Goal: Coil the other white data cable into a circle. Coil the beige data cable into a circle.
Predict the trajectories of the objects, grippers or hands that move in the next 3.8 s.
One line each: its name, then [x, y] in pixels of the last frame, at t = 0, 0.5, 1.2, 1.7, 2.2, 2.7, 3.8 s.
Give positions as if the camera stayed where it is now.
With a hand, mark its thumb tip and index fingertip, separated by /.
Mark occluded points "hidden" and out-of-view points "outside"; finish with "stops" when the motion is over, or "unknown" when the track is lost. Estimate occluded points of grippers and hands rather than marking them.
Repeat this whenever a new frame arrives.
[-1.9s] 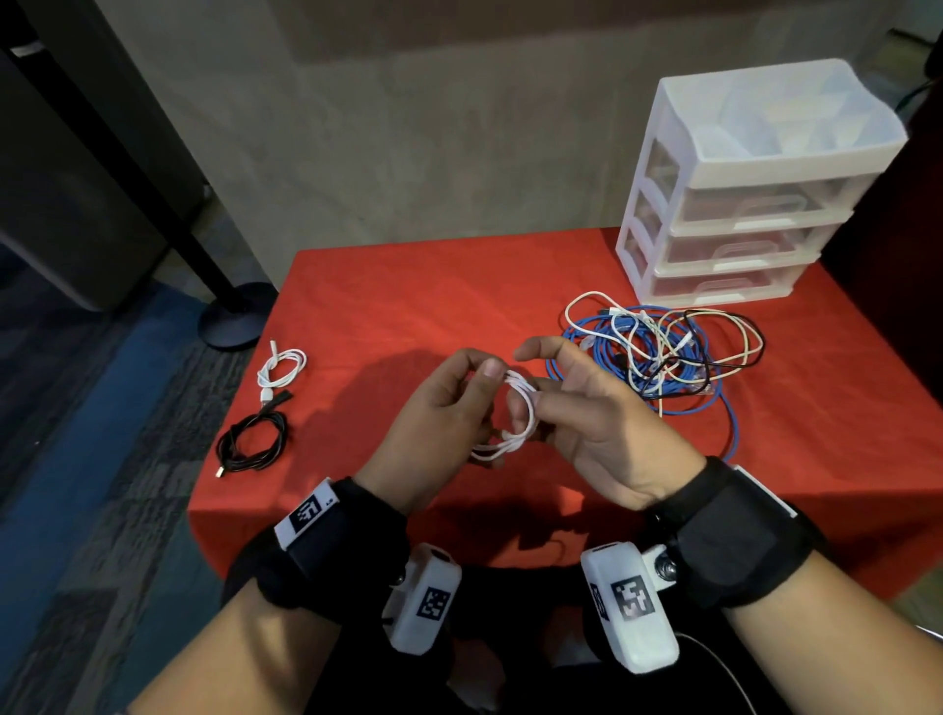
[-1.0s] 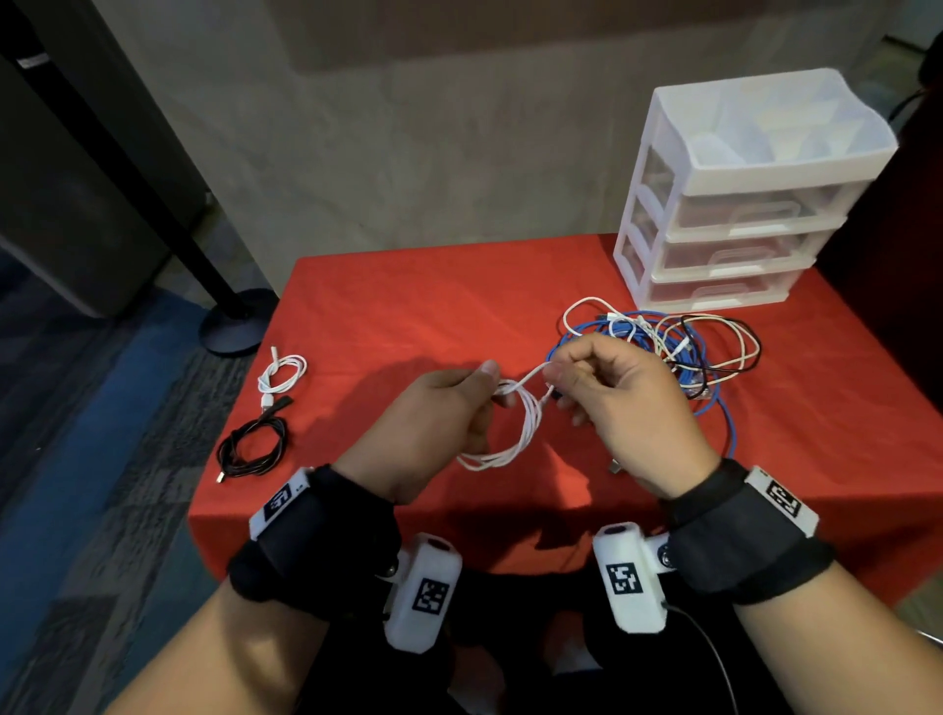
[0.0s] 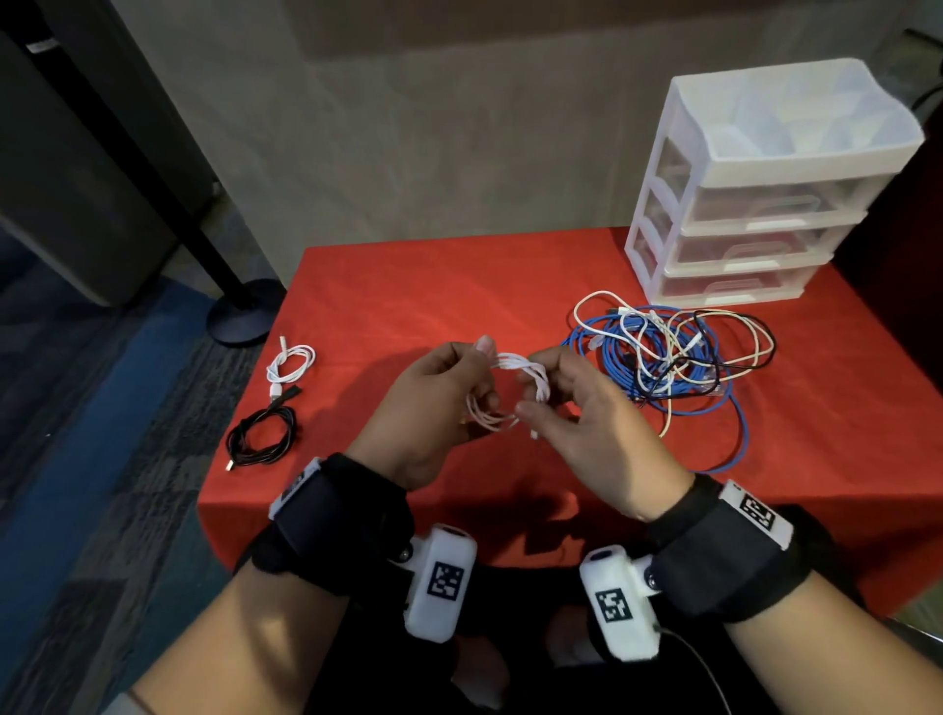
white data cable: [508, 392] [470, 398] [306, 381] [316, 376] stops
beige data cable: [715, 346] [715, 346] [715, 346] [715, 346] [739, 330] [682, 346] [657, 254]
left hand: [493, 342]/[495, 365] [453, 380]/[462, 383] [300, 367]/[285, 383] [504, 392]/[507, 387] [582, 415]/[594, 414] [583, 379]/[592, 370] [655, 287]/[668, 290]
right hand: [520, 408]/[521, 386] [517, 413]/[510, 369] [564, 406]/[560, 399] [608, 419]/[608, 402] [673, 352]/[671, 342] [681, 279]/[678, 288] [691, 184]/[692, 184]

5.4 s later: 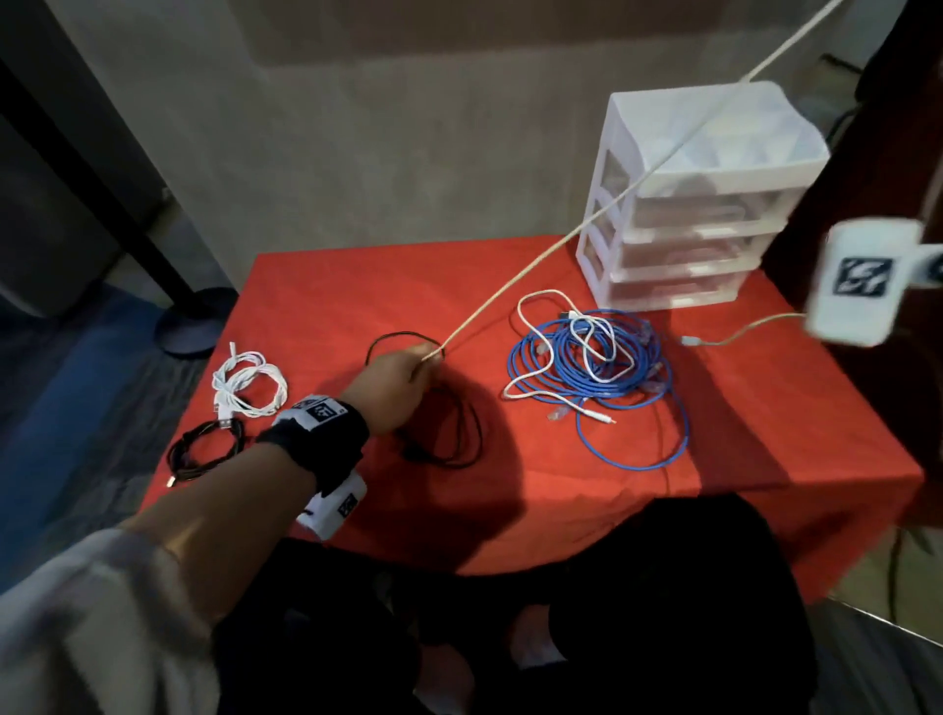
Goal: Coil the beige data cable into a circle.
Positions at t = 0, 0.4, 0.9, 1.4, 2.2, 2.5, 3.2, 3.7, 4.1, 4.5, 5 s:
beige data cable: [611, 203] [482, 246] [458, 353] [519, 312] [449, 348] [504, 308] [501, 359] [484, 376] [486, 381] [466, 396] [418, 369]
black data cable: [439, 405] [439, 405] [457, 364] [450, 344] stops
left hand: [441, 356]/[427, 379] [380, 262]/[401, 288] [324, 330]/[342, 328] [400, 341]/[412, 350] [374, 250]/[395, 277] [448, 297]/[461, 339] [461, 365]/[480, 361] [474, 356]/[441, 376] [457, 358]/[467, 366] [440, 339]/[464, 369] [362, 294]/[384, 315]

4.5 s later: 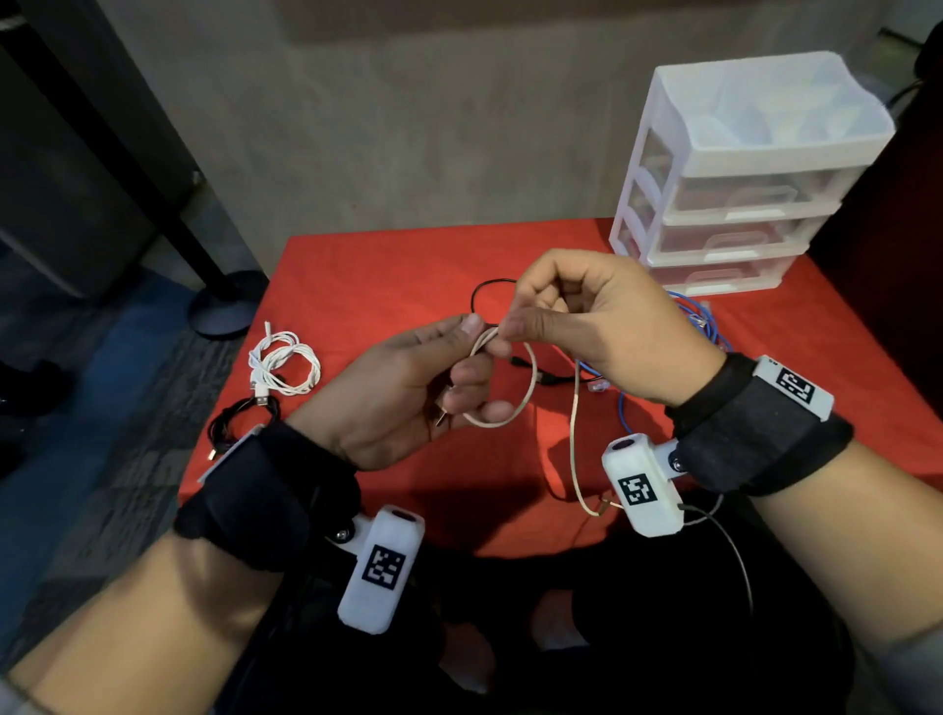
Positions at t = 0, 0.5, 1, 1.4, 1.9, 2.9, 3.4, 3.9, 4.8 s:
beige data cable: [508, 376] [457, 349] [488, 349] [468, 350] [447, 378] [417, 322] [474, 376] [494, 395] [500, 365]
left hand: [482, 318]/[507, 348] [403, 272]/[425, 293] [471, 334]/[494, 371] [445, 299]/[458, 321] [427, 301]/[433, 330] [381, 271]/[413, 293] [471, 330]/[490, 388] [463, 319]/[466, 339] [475, 314]/[484, 351]
right hand: [499, 329]/[521, 320] [483, 396]/[475, 412] [498, 336]/[518, 346] [507, 318]/[499, 340] [481, 392]/[483, 413] [517, 415]/[512, 427] [492, 357]/[490, 366] [499, 348]/[502, 352] [493, 355]/[499, 335]

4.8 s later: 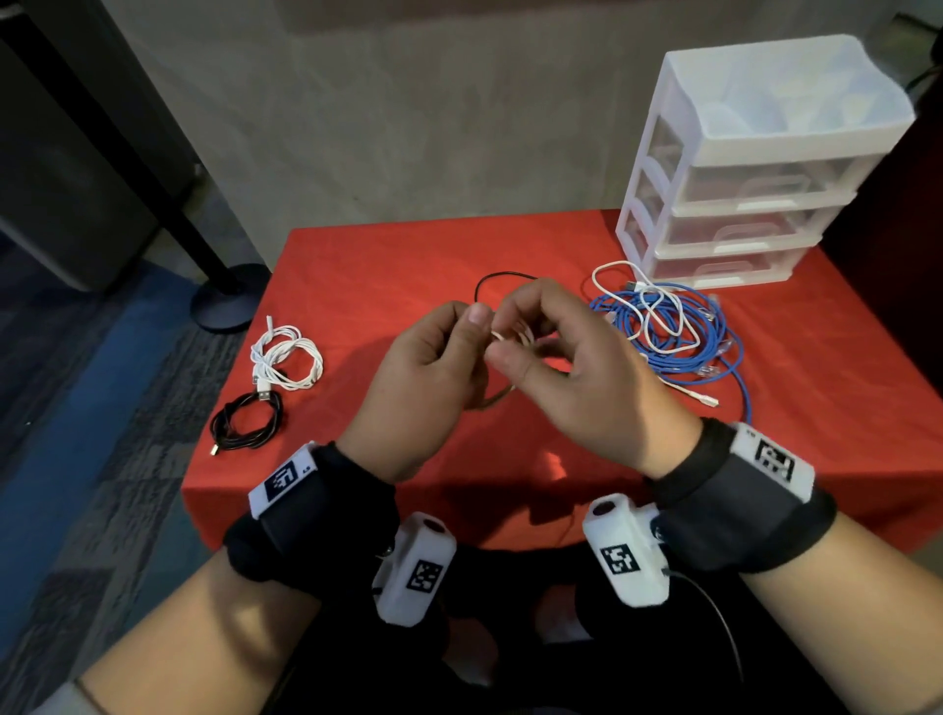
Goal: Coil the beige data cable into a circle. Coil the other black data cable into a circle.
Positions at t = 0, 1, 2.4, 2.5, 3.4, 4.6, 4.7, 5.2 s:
beige data cable: [504, 361] [497, 364] [380, 364] [333, 355] hidden [308, 339] stops
black data cable: [501, 284] [501, 284] [501, 284] [501, 284] [501, 284] [517, 300] [513, 307] [497, 352]
left hand: [479, 309]/[488, 347] [472, 312]/[479, 347] [363, 345]/[367, 355] [325, 335]/[325, 352] [370, 309]/[371, 321] [483, 296]/[481, 305] [479, 299]/[480, 308] [483, 313]/[501, 317]
right hand: [497, 350]/[504, 330] [511, 354]/[510, 336] [523, 389]/[517, 384] [535, 391]/[529, 390] [621, 324]/[611, 333] [538, 331]/[530, 312] [542, 328]/[539, 332] [531, 328]/[528, 275]

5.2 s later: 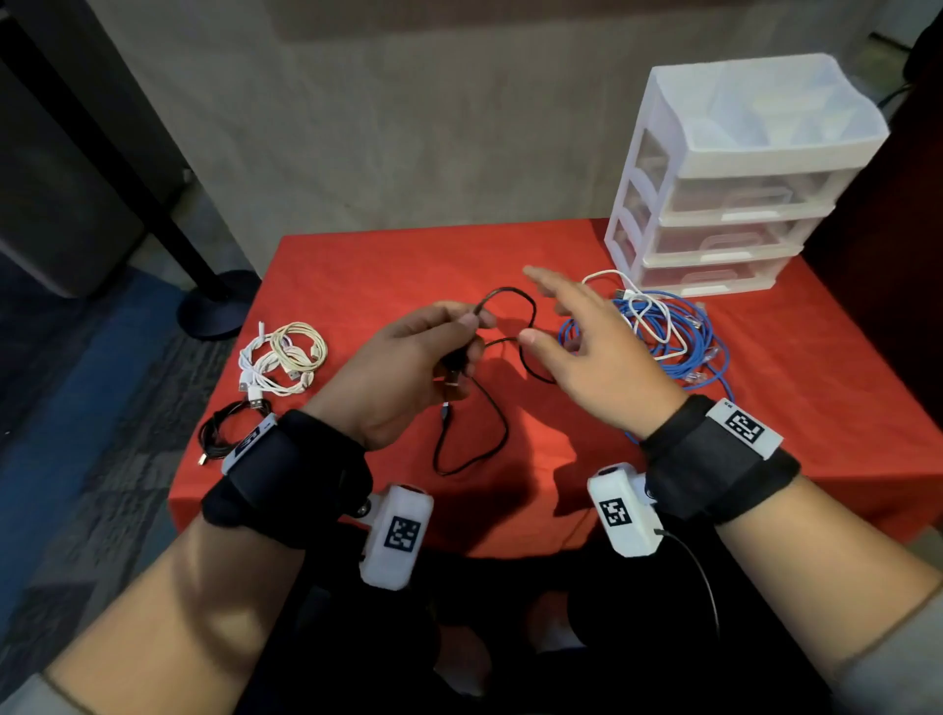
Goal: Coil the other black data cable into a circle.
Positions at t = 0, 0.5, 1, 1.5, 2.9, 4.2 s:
black data cable: [491, 361] [477, 390] [533, 364] [515, 366] [516, 403] [484, 399]
left hand: [475, 321]/[493, 325] [454, 283]/[458, 296] [492, 343]/[511, 361] [471, 338]/[524, 362] [510, 349]/[520, 394] [474, 340]/[477, 358]
right hand: [522, 336]/[519, 283] [489, 422]/[490, 440] [522, 339]/[518, 328] [523, 340]/[515, 339] [518, 355]/[514, 347] [504, 411]/[505, 424]

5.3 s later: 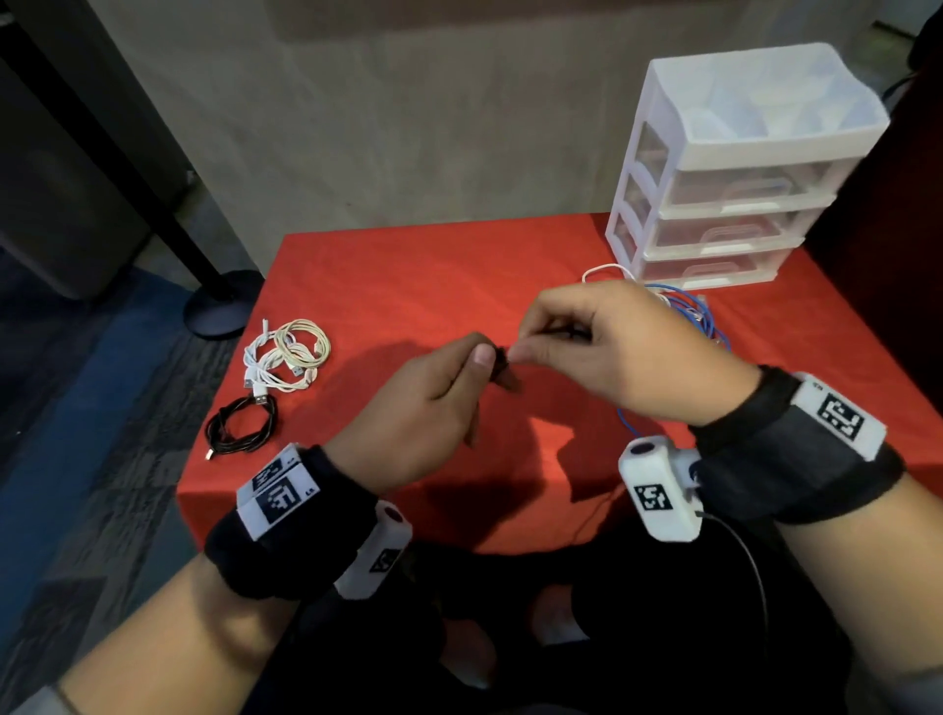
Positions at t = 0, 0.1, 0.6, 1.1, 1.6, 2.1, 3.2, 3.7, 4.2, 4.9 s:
black data cable: [501, 358] [512, 363] [511, 400] [491, 394] [496, 382] [492, 368] [505, 370] [531, 352] [533, 358] [527, 364]
left hand: [492, 349]/[504, 384] [496, 359]/[514, 389] [486, 349]/[525, 392] [459, 342]/[472, 336] [479, 335]/[485, 355] [484, 326]/[488, 332] [491, 324]/[510, 324] [497, 344]/[515, 326] [501, 347]/[521, 346] [508, 364]/[520, 354]
right hand: [510, 348]/[527, 356] [522, 331]/[535, 339] [506, 325]/[502, 339] [505, 371]/[492, 371] [500, 362]/[503, 333] [578, 314]/[544, 329] [519, 371]/[507, 357] [563, 340]/[549, 332] [539, 367]/[541, 327] [531, 362]/[538, 335]

